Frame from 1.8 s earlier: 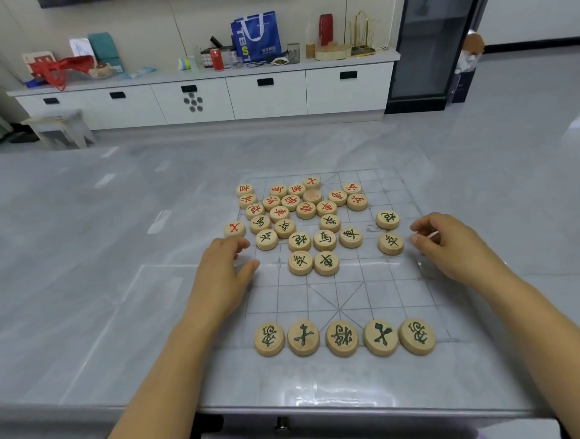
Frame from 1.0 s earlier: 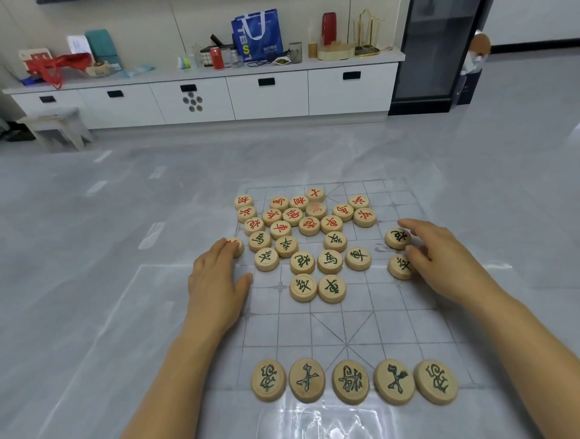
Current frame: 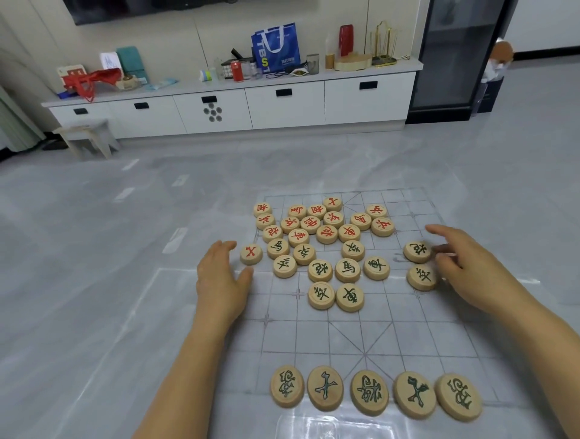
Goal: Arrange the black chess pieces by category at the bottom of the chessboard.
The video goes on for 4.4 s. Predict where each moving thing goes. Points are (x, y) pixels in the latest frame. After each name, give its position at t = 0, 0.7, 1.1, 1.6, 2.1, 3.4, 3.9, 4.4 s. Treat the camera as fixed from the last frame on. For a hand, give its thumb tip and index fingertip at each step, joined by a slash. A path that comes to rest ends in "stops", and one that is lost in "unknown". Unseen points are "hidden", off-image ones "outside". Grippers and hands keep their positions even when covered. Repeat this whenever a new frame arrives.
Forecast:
black horse chess piece: (277, 247) (277, 250) (257, 303) (262, 308) (261, 313) (248, 385) stops
black horse chess piece: (348, 270) (348, 270) (348, 270) (348, 270) (360, 261) (509, 397) (509, 396) (502, 393)
left hand: (247, 263)/(235, 239) (276, 247)/(286, 230) (268, 306)/(262, 288) (270, 321)/(269, 291) (263, 322)/(268, 296) (257, 418)/(259, 361) (255, 407)/(260, 364) (250, 404)/(261, 365)
right hand: (438, 250)/(421, 223) (455, 242)/(432, 229) (419, 250)/(401, 243) (389, 248)/(372, 238) (353, 270)/(342, 245) (494, 424)/(491, 383) outside/(484, 364) (495, 421)/(487, 380)

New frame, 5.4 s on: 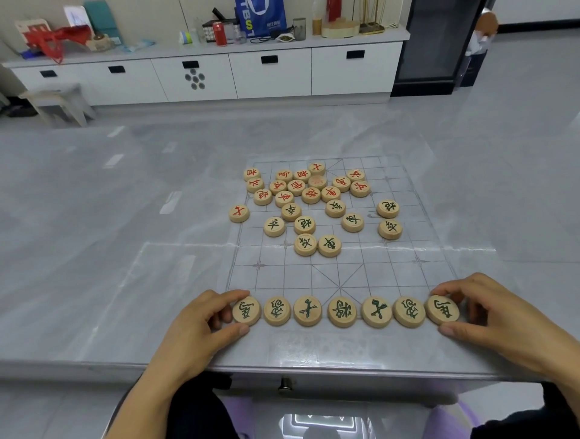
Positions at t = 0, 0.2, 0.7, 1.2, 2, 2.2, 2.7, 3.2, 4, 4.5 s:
black chariot chess piece: (352, 222) (352, 222) (352, 222) (352, 222) (352, 222) (352, 222) (352, 222) (352, 222) (415, 252) (422, 255)
black cannon chess piece: (388, 208) (388, 208) (388, 208) (388, 208) (423, 223) (418, 224) (411, 222) stops
black pawn chess piece: (274, 226) (274, 226) (274, 226) (274, 226) (274, 227) (269, 230) (268, 236) stops
left hand: (247, 330)/(254, 290) (248, 330)/(253, 286) (225, 279)/(221, 259) (231, 219)/(224, 206) (276, 230)/(280, 208) (273, 233)/(276, 212) (279, 241)/(282, 218) (301, 248)/(314, 223) (278, 233)/(279, 214) (206, 217)/(199, 202)
right hand: (461, 339)/(429, 278) (429, 335)/(429, 276) (460, 313)/(437, 274) (403, 206)/(392, 196) (418, 233)/(411, 217) (414, 234)/(405, 210) (407, 226)/(403, 198) (406, 216)/(398, 197) (402, 246)/(390, 227) (409, 266)/(424, 238)

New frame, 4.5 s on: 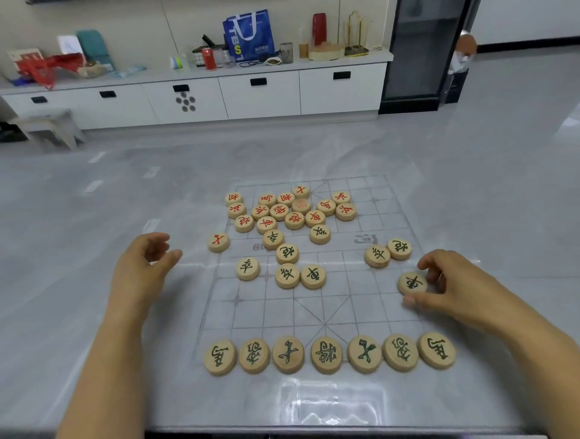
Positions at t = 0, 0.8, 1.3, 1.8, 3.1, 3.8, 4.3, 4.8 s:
black chariot chess piece: (412, 284) (412, 278) (454, 312) (464, 329) (467, 344) (472, 349) stops
black chariot chess piece: (313, 276) (319, 277) (175, 339) (181, 359) (183, 358) stops
left hand: (180, 248)/(173, 233) (333, 284)/(329, 255) (188, 351)/(192, 314) (188, 384)/(188, 335) (188, 390)/(193, 339) (189, 387)/(193, 341) (174, 308)/(173, 288) (241, 266)/(240, 242)
right hand: (398, 297)/(413, 265) (402, 285)/(402, 265) (469, 335)/(436, 298) (474, 364)/(441, 317) (457, 376)/(458, 336) (495, 402)/(446, 322) (436, 280)/(446, 268) (380, 248)/(372, 214)

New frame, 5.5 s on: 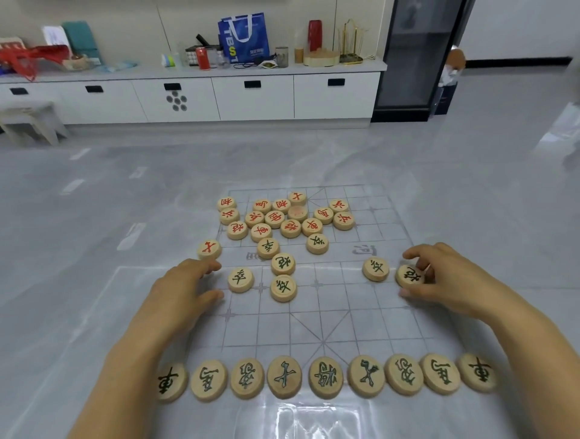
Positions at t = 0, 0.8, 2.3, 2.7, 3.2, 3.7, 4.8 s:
black cannon chess piece: (410, 276) (412, 301) stops
black cannon chess piece: (283, 263) (283, 263) (257, 253) (204, 303) (218, 313) (227, 311) (228, 311)
left hand: (222, 287)/(222, 256) (222, 291)/(219, 261) (257, 259)/(270, 233) (203, 307)/(219, 282) (222, 325)/(223, 292) (235, 323)/(232, 297) (232, 328)/(234, 286)
right hand: (395, 290)/(397, 258) (413, 316)/(395, 291) (401, 313)/(395, 282) (424, 339)/(398, 291) (422, 335)/(391, 275) (403, 322)/(398, 293) (410, 332)/(394, 286)

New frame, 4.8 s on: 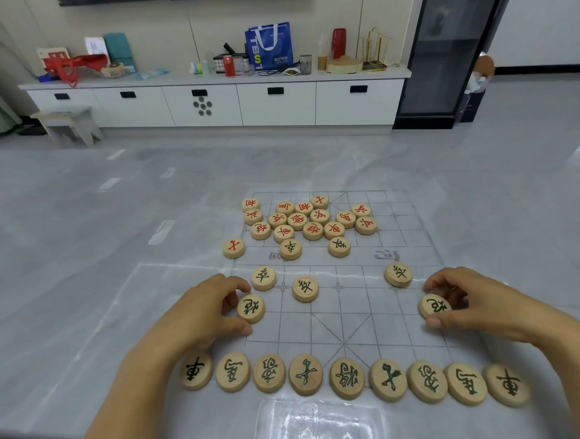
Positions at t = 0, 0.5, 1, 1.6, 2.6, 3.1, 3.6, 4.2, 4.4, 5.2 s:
black pawn chess piece: (399, 274) (399, 274) (399, 274) (399, 274) (431, 268) (446, 273) (470, 271) (454, 284) stops
black pawn chess piece: (305, 289) (305, 289) (305, 289) (305, 289) (307, 285) (310, 289) (310, 292) (310, 292) (310, 292) (366, 286)
left hand: (254, 324)/(256, 284) (253, 324)/(258, 289) (254, 320)/(258, 291) (259, 304)/(254, 278) (320, 288)/(319, 258) (315, 287)/(323, 261) (312, 292)/(326, 263) (317, 296)/(321, 270) (317, 297)/(321, 271) (374, 296)/(367, 268)
right hand: (434, 338)/(417, 292) (430, 329)/(419, 299) (428, 331)/(411, 290) (420, 287)/(423, 265) (410, 272)/(423, 250) (433, 280)/(435, 256) (459, 279)/(459, 259) (458, 297)/(439, 265) (449, 297)/(439, 269) (443, 294)/(450, 271)

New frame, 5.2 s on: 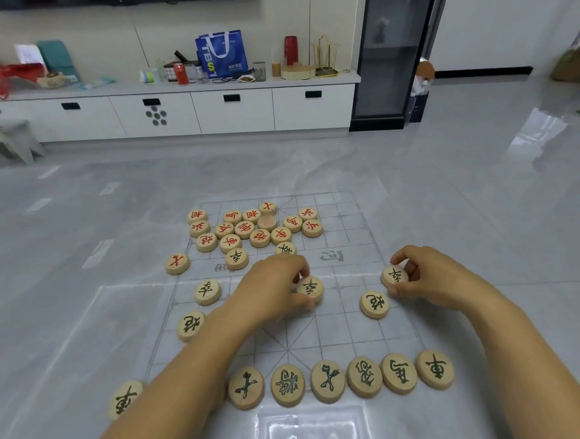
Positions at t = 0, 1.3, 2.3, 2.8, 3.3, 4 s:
black pawn chess piece: (310, 289) (338, 283) stops
black pawn chess piece: (208, 291) (207, 290) (281, 294) stops
left hand: (317, 298)/(311, 271) (209, 299)/(205, 270) (289, 300)/(284, 274) (290, 300)/(284, 273) (293, 299)/(283, 275) (296, 296)/(282, 270)
right hand: (383, 288)/(388, 266) (386, 281)/(381, 246) (385, 284)/(383, 267) (386, 284)/(382, 267) (388, 286)/(383, 265) (389, 289)/(381, 260)

